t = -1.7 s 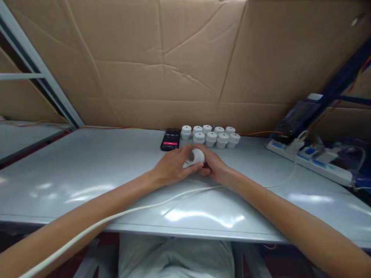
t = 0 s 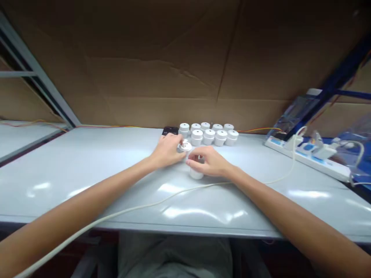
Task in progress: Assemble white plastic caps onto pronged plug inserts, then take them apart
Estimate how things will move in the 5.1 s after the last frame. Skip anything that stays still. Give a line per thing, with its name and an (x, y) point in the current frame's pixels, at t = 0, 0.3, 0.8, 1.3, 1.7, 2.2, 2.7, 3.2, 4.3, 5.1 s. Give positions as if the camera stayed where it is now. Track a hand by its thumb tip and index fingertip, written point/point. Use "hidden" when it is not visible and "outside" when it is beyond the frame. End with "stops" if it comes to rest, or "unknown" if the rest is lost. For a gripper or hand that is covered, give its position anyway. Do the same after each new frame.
white round plastic cap: (197, 171) (197, 172) (206, 160) stops
white pronged plug insert: (185, 147) (187, 142) (187, 142) (185, 135) (185, 133) (185, 133) (185, 133) (185, 133) (185, 133) hidden
white round plastic cap: (184, 127) (186, 126) (182, 116) (170, 139) (181, 150) (193, 147) (191, 143) (190, 148) (205, 154) (226, 162)
white pronged plug insert: (184, 134) (184, 132) (181, 123) (169, 146) (180, 157) (183, 148) (179, 143) (173, 139) (188, 138) hidden
left hand: (185, 152)/(182, 148) (183, 140)/(185, 131) (184, 126)/(182, 117) (173, 149)/(172, 139) (185, 161)/(185, 150) (189, 156)/(185, 142) (187, 155)/(178, 140) (173, 129)/(173, 142) (191, 144)/(185, 139) (202, 140)/(196, 132)
right hand: (188, 162)/(190, 165) (190, 156)/(190, 158) (189, 150)/(186, 155) (184, 150)/(180, 145) (186, 145)/(181, 146) (191, 136)/(190, 149) (188, 141)/(190, 136) (189, 153)/(183, 149) (194, 162)/(195, 157) (202, 138)/(207, 141)

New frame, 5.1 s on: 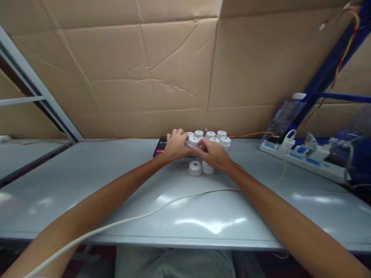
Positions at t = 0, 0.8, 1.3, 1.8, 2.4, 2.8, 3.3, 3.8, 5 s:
white round plastic cap: (193, 141) (196, 144) (195, 142) (204, 156) hidden hidden hidden hidden hidden
white pronged plug insert: (192, 147) (188, 148) (182, 141) (190, 140) (190, 147) stops
white round plastic cap: (190, 135) (190, 135) (190, 135) (190, 135) (190, 135) (188, 128) (195, 143) (195, 150) (195, 139)
white pronged plug insert: hidden hidden hidden hidden hidden (188, 134) (188, 147) (185, 151) (164, 137)
left hand: (194, 149)/(188, 141) (198, 152)/(189, 143) (180, 139)/(181, 138) (189, 146)/(188, 139) (192, 135)/(187, 133) (190, 129)/(187, 126) (200, 159)/(200, 136) (193, 152)/(190, 146) (165, 128)/(165, 136)
right hand: (192, 148)/(198, 149) (197, 132)/(196, 146) (200, 151)/(192, 152) (194, 157)/(192, 163) (195, 163)/(197, 164) (195, 157)/(193, 152) (187, 142)/(194, 147) (189, 136)/(194, 152) (196, 146)/(191, 140)

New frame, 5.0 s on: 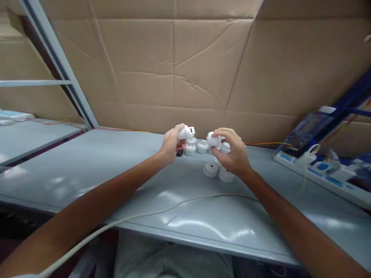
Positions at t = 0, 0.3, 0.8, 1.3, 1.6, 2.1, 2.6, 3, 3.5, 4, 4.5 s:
white round plastic cap: (213, 140) (206, 154) (206, 158) stops
white pronged plug insert: (186, 133) (190, 130) (203, 132) (202, 139) (202, 139) (202, 139) (202, 139) (202, 139) (202, 139) hidden hidden
white round plastic cap: (212, 135) (212, 135) (212, 135) (212, 135) (213, 134) (212, 128) (216, 139) (204, 145) (203, 154) (201, 163) (199, 170)
white pronged plug insert: hidden hidden hidden hidden hidden (207, 129) (210, 140) (196, 127) (210, 127) (213, 136) hidden
left hand: (185, 125)/(184, 132) (192, 136)/(189, 126) (204, 139)/(201, 130) (206, 139)/(204, 134) (211, 141)/(214, 135) (212, 135)/(211, 125) (220, 143)/(213, 136) (194, 116)/(197, 127) (212, 133)/(209, 124) (209, 141)/(213, 136) (217, 145)/(218, 140)
right hand: (215, 147)/(211, 140) (207, 158)/(203, 148) (206, 160)/(201, 156) (206, 160)/(201, 155) (205, 159)/(201, 156) (213, 141)/(215, 137) (217, 130)/(214, 140) (205, 153)/(198, 156) (194, 174)/(189, 174) (195, 176)/(189, 173) (215, 148)/(217, 155)

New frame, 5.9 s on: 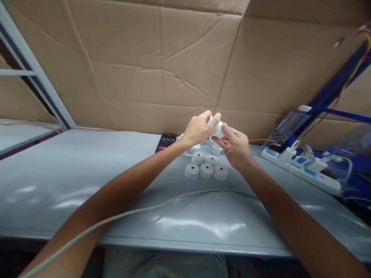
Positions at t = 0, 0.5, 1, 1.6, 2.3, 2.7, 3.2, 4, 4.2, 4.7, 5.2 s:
white round plastic cap: (219, 130) (219, 134) (198, 153) (195, 160) (195, 159) (195, 159) (207, 149) (202, 158) stops
white pronged plug insert: (212, 124) (210, 128) (199, 125) (206, 138) (204, 141) (204, 141) (203, 141) (204, 146) stops
white round plastic cap: (220, 143) (220, 143) (220, 143) (220, 143) (220, 143) (220, 143) (219, 143) (219, 143) (218, 144) (225, 138) (219, 132)
white pronged plug insert: (218, 151) (218, 151) (218, 151) (218, 151) (218, 151) hidden hidden hidden hidden (216, 137) (210, 130)
left hand: (221, 116)/(214, 127) (212, 117)/(209, 128) (200, 125)/(204, 123) (208, 141)/(206, 135) (201, 148)/(202, 144) (202, 149)/(204, 145) (207, 136)/(207, 139) (210, 133)/(209, 137) (210, 133)/(209, 137) (226, 140)/(219, 137) (214, 118)/(208, 129)
right hand: (220, 127)/(221, 128) (220, 140)/(224, 142) (198, 158)/(199, 149) (197, 166)/(195, 158) (197, 166)/(195, 160) (196, 165)/(194, 159) (206, 154)/(205, 148) (214, 145)/(214, 143) (216, 148)/(217, 142) (226, 129)/(227, 141) (215, 136)/(217, 132)

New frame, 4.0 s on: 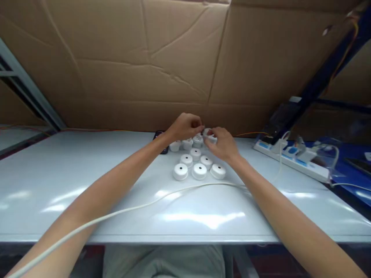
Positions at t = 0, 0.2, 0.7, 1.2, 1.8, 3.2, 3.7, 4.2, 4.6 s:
white round plastic cap: (211, 137) (210, 138) (216, 132) (208, 127) (209, 153) (213, 153) stops
white pronged plug insert: hidden hidden (207, 132) (201, 124) (196, 121) (212, 142) stops
white round plastic cap: (208, 131) (208, 131) (208, 131) (208, 131) (208, 131) (222, 122) (231, 122) (224, 126) (223, 156)
white pronged plug insert: hidden hidden hidden hidden (206, 138) hidden (226, 121) (213, 115) (212, 121)
left hand: (200, 128)/(200, 132) (200, 128)/(200, 132) (216, 134)/(210, 131) (203, 112)/(198, 124) (200, 120)/(197, 120) (223, 129)/(224, 115) (234, 123)/(225, 117) (213, 107)/(213, 117) (213, 126)/(212, 122)
right hand: (206, 140)/(206, 138) (209, 142)/(209, 137) (216, 123)/(218, 135) (204, 130)/(207, 126) (207, 149)/(205, 152) (223, 123)/(224, 123) (233, 109)/(226, 123) (225, 131)/(220, 124) (221, 160)/(221, 153)

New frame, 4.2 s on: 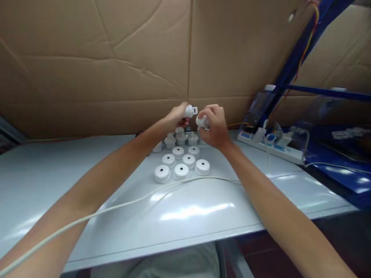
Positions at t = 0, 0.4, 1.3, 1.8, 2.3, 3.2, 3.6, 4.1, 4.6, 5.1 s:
white round plastic cap: (202, 121) (205, 152) stops
white pronged plug insert: (191, 111) (190, 118) (191, 131) stops
white round plastic cap: (205, 133) (205, 133) (211, 127) (215, 115) (216, 145) (219, 147) stops
white pronged plug insert: hidden hidden hidden (208, 111) (207, 123) (205, 140) stops
white round plastic cap: (202, 127) (202, 127) (202, 127) (202, 127) (202, 127) (203, 127) (203, 127) (215, 114) (217, 120) (221, 110)
white pronged plug insert: hidden hidden hidden hidden (201, 134) hidden hidden (211, 116) (210, 119) (195, 114)
left hand: (190, 103)/(191, 113) (192, 123)/(191, 119) (201, 122)/(196, 123) (215, 107)/(209, 114) unknown
right hand: (203, 127)/(198, 120) (203, 157)/(202, 150) (209, 121)/(212, 124) (212, 106)/(212, 118) (213, 140)/(207, 141) (213, 132)/(211, 131) (210, 143)/(209, 141) (219, 116)/(214, 119) (217, 109)/(209, 121) (222, 120)/(217, 112)

